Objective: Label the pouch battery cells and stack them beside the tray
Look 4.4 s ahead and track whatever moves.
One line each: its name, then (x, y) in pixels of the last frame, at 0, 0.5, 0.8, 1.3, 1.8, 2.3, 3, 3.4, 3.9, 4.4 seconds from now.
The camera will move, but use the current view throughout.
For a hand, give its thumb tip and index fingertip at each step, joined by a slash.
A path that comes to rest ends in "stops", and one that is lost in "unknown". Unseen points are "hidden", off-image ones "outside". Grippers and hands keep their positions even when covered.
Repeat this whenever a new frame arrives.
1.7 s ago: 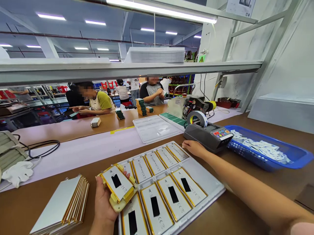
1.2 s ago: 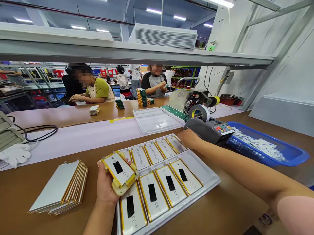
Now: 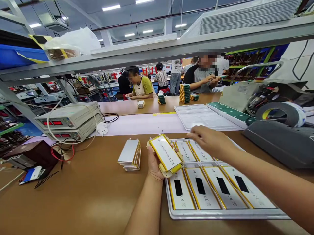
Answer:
yellow plastic cell jig: (167, 161) (166, 160) (144, 145) (131, 146) (169, 136) (182, 147) (178, 151) (176, 151) (175, 151) (173, 151)
silver pouch cell with printed text: (166, 153) (167, 153) (148, 138) hidden hidden hidden hidden hidden hidden hidden
pouch cell with black tape: (245, 187) (245, 187) (245, 187) (245, 187) (245, 187) (245, 187) (187, 144) (173, 145) (172, 146) (171, 146)
thin black stick tool: hidden (231, 151) (227, 153) (228, 153) (247, 162) hidden hidden (221, 135) (220, 140) hidden
left hand: (149, 146)/(167, 141) (169, 154)/(172, 147) (149, 135)/(149, 132) (137, 147)/(132, 135) (170, 132)/(168, 129) (183, 145)/(186, 140) (172, 138)/(184, 138) (162, 137)/(174, 135) (161, 137)/(172, 136) (161, 138)/(171, 137)
right hand: (190, 136)/(193, 140) (231, 146)/(231, 149) (229, 147)/(226, 148) (230, 147)/(227, 149) (248, 156)/(247, 157) (256, 160)/(249, 163) (190, 139)/(189, 142) (218, 131)/(220, 132) (223, 136)/(219, 137) (213, 138)/(215, 141)

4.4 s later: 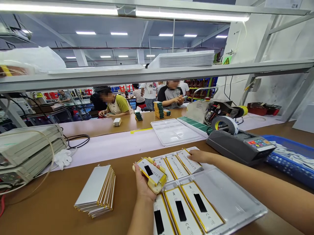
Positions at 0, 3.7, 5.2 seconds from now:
yellow plastic cell jig: (152, 178) (147, 182) (142, 185)
pouch cell with black tape: (201, 205) (175, 174) (143, 176)
left hand: (138, 164)/(149, 161) (135, 172)/(149, 169) (126, 170)/(141, 165)
right hand: (187, 154)/(190, 157) (173, 167)/(171, 173) (177, 166)/(181, 167)

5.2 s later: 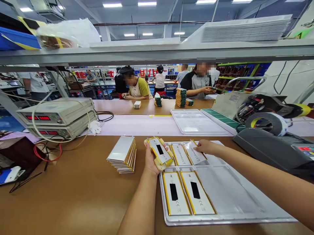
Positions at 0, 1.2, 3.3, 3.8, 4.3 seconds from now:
yellow plastic cell jig: (160, 157) (156, 159) (121, 145) (123, 144) (123, 143)
silver pouch cell with printed text: (195, 152) (158, 153) hidden hidden hidden
left hand: (147, 142)/(160, 142) (155, 148)/(159, 145) (132, 150)/(118, 127) (135, 128)/(122, 118) (137, 134)/(125, 125)
right hand: (193, 151)/(198, 152) (204, 155)/(206, 160) (204, 159)/(201, 164) (201, 160)/(201, 164) unknown

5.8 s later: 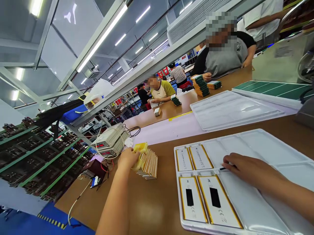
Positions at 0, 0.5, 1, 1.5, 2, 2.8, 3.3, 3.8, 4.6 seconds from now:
yellow plastic cell jig: (139, 155) (137, 151) (168, 158) (174, 154) (180, 158) (180, 166) (177, 162) (177, 163) (176, 161)
pouch cell with black tape: (217, 200) (217, 200) (217, 200) (217, 200) (211, 192) (167, 160) (163, 158) (162, 159) hidden
silver pouch cell with printed text: (200, 157) (200, 157) (200, 157) (200, 157) (200, 157) (200, 157) (200, 157) (189, 142) (174, 154)
thin black stick tool: (224, 168) (222, 168) (227, 165) (234, 164) hidden hidden hidden hidden (225, 155)
left hand: (139, 151)/(134, 152) (143, 147)/(142, 147) (164, 154)/(169, 154) (175, 151)/(178, 151) (179, 151)/(183, 151) (166, 151)/(178, 146) (162, 150)/(175, 145) (161, 151)/(175, 147) (167, 150)/(175, 143)
right hand: (225, 162)/(228, 168) (223, 162)/(227, 168) (231, 165)/(228, 166) (234, 160)/(240, 166) (238, 179)/(236, 181) (182, 148)/(186, 149) (213, 146)/(213, 147) (189, 142)/(192, 144) (223, 146)/(232, 154)

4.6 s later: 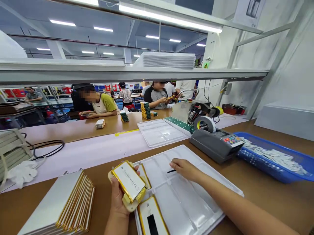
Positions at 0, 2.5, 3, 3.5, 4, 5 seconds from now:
yellow plastic cell jig: (129, 191) (127, 181) (76, 188) (60, 193) (113, 173) (121, 188)
pouch cell with black tape: (152, 223) (152, 223) (152, 223) (152, 223) (152, 223) (151, 187)
thin black stick tool: (172, 171) (170, 174) (172, 182) (174, 181) (172, 179) hidden
left hand: (118, 176)/(129, 166) (132, 175)/(129, 166) (98, 178)/(74, 156) (79, 191)/(67, 172) (114, 167)/(106, 160) (118, 188)/(125, 175)
right hand: (170, 163)/(175, 170) (170, 168)/(170, 171) (172, 175)/(174, 180) (173, 175)/(176, 180) (174, 176)/(174, 180) (153, 180)/(155, 185)

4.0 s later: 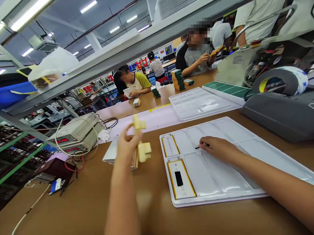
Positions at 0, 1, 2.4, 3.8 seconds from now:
yellow plastic cell jig: (141, 138) (151, 148) (148, 152) (150, 150)
pouch cell with black tape: (180, 179) (175, 149) (146, 148) hidden
silver pouch cell with printed text: (170, 146) (170, 146) (164, 129) (152, 144)
left hand: (140, 135)/(136, 129) (148, 148)/(153, 140) (137, 144)/(147, 139) (152, 145)/(150, 135)
right hand: (200, 145)/(201, 149) (176, 146)/(178, 149) (163, 129)/(165, 132) (196, 140)/(199, 143)

